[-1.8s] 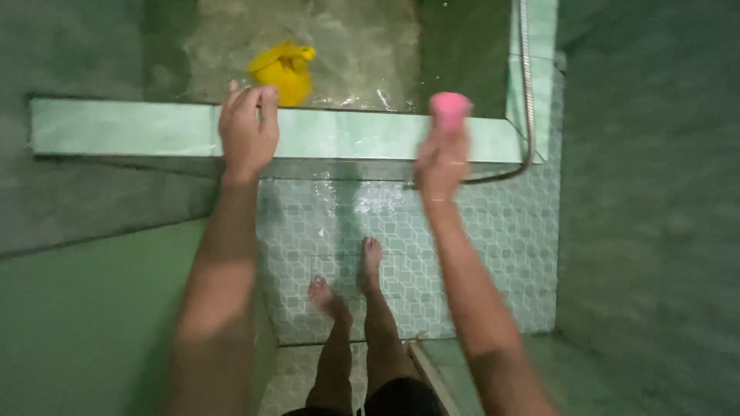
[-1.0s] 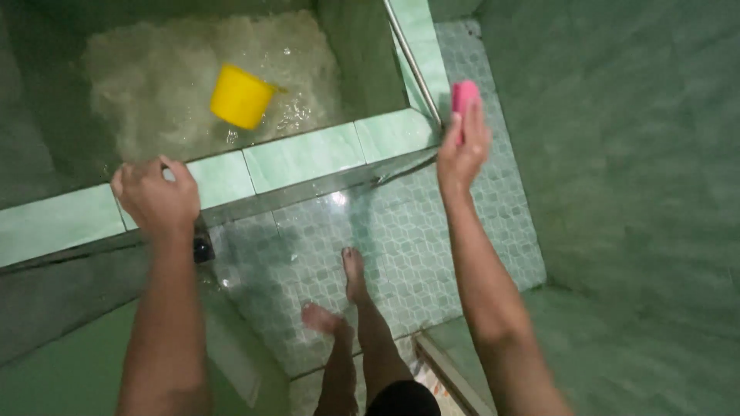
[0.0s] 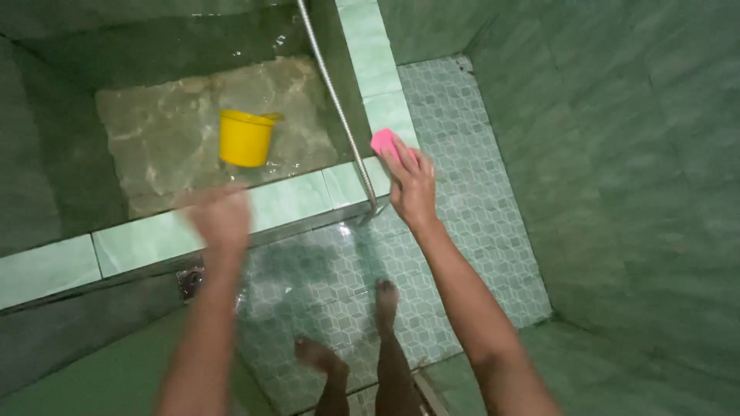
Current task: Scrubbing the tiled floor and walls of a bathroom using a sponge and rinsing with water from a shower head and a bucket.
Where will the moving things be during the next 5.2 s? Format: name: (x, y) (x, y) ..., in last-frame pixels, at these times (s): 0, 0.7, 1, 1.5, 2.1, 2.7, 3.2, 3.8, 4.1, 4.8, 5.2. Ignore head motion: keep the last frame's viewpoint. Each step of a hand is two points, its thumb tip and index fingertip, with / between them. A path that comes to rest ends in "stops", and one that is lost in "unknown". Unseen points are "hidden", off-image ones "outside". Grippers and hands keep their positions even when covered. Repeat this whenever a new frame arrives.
pink scrub brush: (386, 147) (349, 3) (381, 90) (287, 182) (87, 237) outside (15, 278) (31, 262) (114, 242) (0, 273) (128, 221)
left hand: (227, 190)/(221, 195) (302, 159)/(309, 177) (293, 171)/(301, 183) (260, 185)/(266, 192) (107, 240)/(61, 230) outside (41, 278)/(9, 262) (60, 265)/(30, 247) (137, 242)/(112, 227) (13, 268)/outside (140, 227)/(128, 213)
right hand: (393, 171)/(380, 149) (365, 29)/(345, 7) (395, 106)/(376, 93) (297, 203)/(285, 182) (213, 254)/(177, 231) (212, 254)/(166, 232) (216, 255)/(169, 235) (215, 253)/(170, 233) stops

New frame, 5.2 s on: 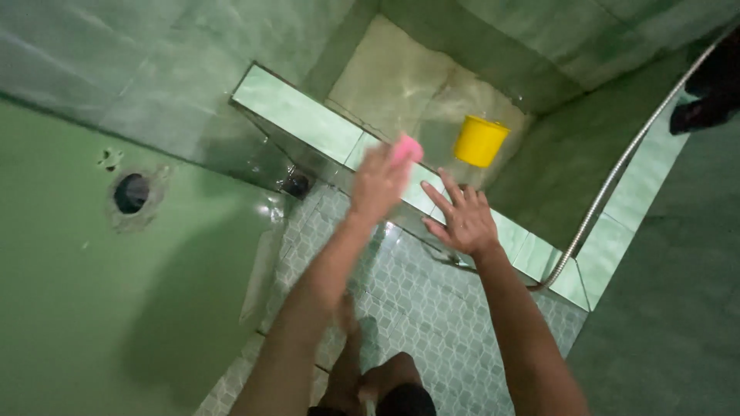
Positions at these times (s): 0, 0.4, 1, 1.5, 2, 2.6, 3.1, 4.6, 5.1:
pink scrub brush: (404, 154) (260, 90) (437, 174) (288, 104) (413, 157) (418, 166) (423, 163) (527, 235) (548, 237)
chrome shower head with hose: (452, 260) (452, 260) (452, 260) (452, 260) (452, 260) (452, 260) (452, 260) (507, 282) (474, 273)
left hand: (405, 163)/(411, 150) (271, 101)/(266, 78) (438, 186)/(446, 170) (306, 113)/(301, 96) (423, 171)/(424, 155) (419, 176)/(427, 163) (429, 173)/(431, 158) (536, 247)/(540, 232) (543, 251)/(566, 236)
right hand: (423, 219)/(421, 182) (421, 219)/(445, 172) (478, 202)/(483, 197) (510, 223)/(520, 236) (509, 223)/(518, 235) (510, 225)/(519, 235) (517, 224)/(525, 233) (617, 324)/(610, 308) (609, 289)/(620, 266)

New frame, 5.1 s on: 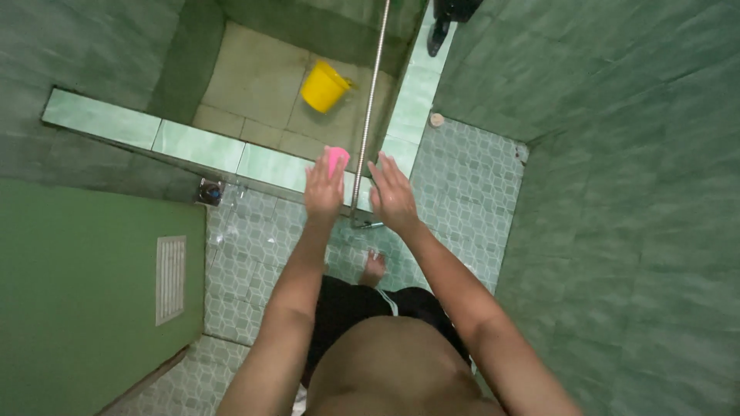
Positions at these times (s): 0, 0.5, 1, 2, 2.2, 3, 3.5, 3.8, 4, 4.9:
pink scrub brush: (335, 162) (310, 159) (324, 157) (274, 154) (268, 159) (269, 157) (299, 165) (251, 157) (292, 167) (286, 168)
left hand: (340, 175)/(344, 156) (327, 203)/(302, 153) (241, 157)/(236, 135) (227, 137)/(225, 138) stops
right hand: (372, 186)/(368, 164) (300, 170)/(303, 150) (311, 168)/(315, 148) (267, 165)/(269, 151) (259, 172)/(257, 156) (263, 172)/(257, 150) (291, 172)/(292, 154) (244, 171)/(242, 148) (285, 178)/(282, 158) (277, 177)/(275, 157)

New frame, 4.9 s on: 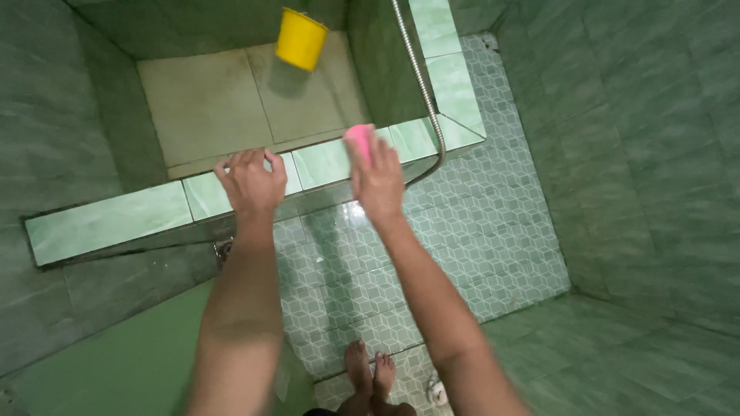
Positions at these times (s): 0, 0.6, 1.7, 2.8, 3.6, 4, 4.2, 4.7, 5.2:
pink scrub brush: (360, 143) (320, 154) (461, 132) (459, 124) (330, 146) (411, 129) (455, 126) (318, 148) (391, 134)
left hand: (268, 152)/(267, 159) (268, 153)/(266, 159) (270, 152)/(268, 158) (269, 154)/(268, 158) (267, 152)/(266, 157) (305, 169)/(294, 142) (297, 166)/(287, 141) (307, 179)/(285, 151) (297, 175)/(283, 152)
right hand: (353, 161)/(344, 138) (313, 174)/(306, 150) (445, 142)/(445, 120) (439, 140)/(439, 120) (329, 166)/(321, 144) (403, 145)/(397, 123) (443, 142)/(444, 121) (317, 169)/(309, 147) (385, 149)/(379, 129)

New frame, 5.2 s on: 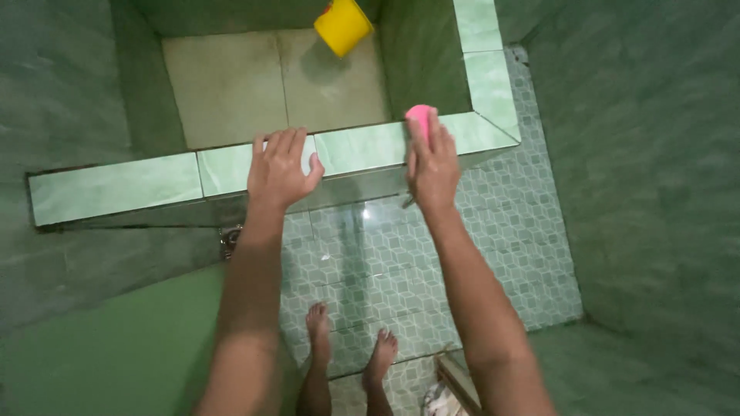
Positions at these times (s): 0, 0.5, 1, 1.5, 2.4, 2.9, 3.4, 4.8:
pink scrub brush: (421, 124) (386, 124) (440, 115) (375, 139) (395, 138) (429, 123) (364, 136) (390, 125)
right hand: (412, 139)/(409, 117) (376, 142)/(378, 119) (430, 119)/(448, 105) (362, 151)/(392, 135) (368, 144)/(384, 111) (413, 130)/(444, 110) (348, 146)/(376, 124) (372, 132)/(404, 113)

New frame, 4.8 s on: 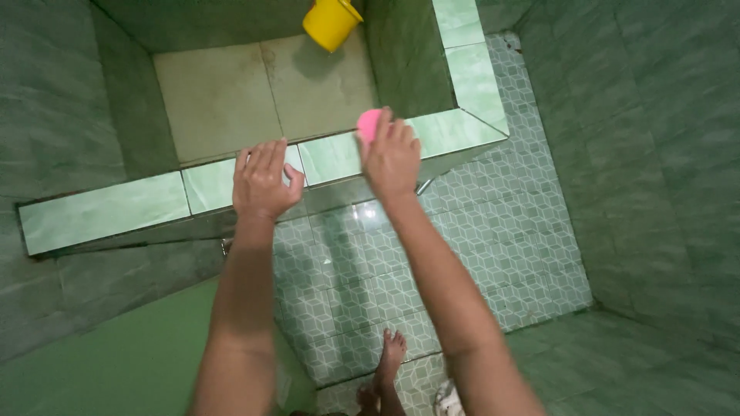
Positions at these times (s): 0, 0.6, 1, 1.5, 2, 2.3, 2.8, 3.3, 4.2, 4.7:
pink scrub brush: (372, 126) (499, 106) (448, 113) (332, 138) (381, 125) (428, 111) (455, 110) (326, 144) (475, 108) (365, 138)
right hand: (355, 135)/(385, 112) (480, 103)/(517, 97) (430, 116)/(464, 103) (318, 148)/(345, 122) (365, 131)/(392, 109) (412, 116)/(441, 97) (436, 113)/(470, 99) (315, 156)/(338, 127) (456, 109)/(489, 96) (356, 146)/(379, 118)

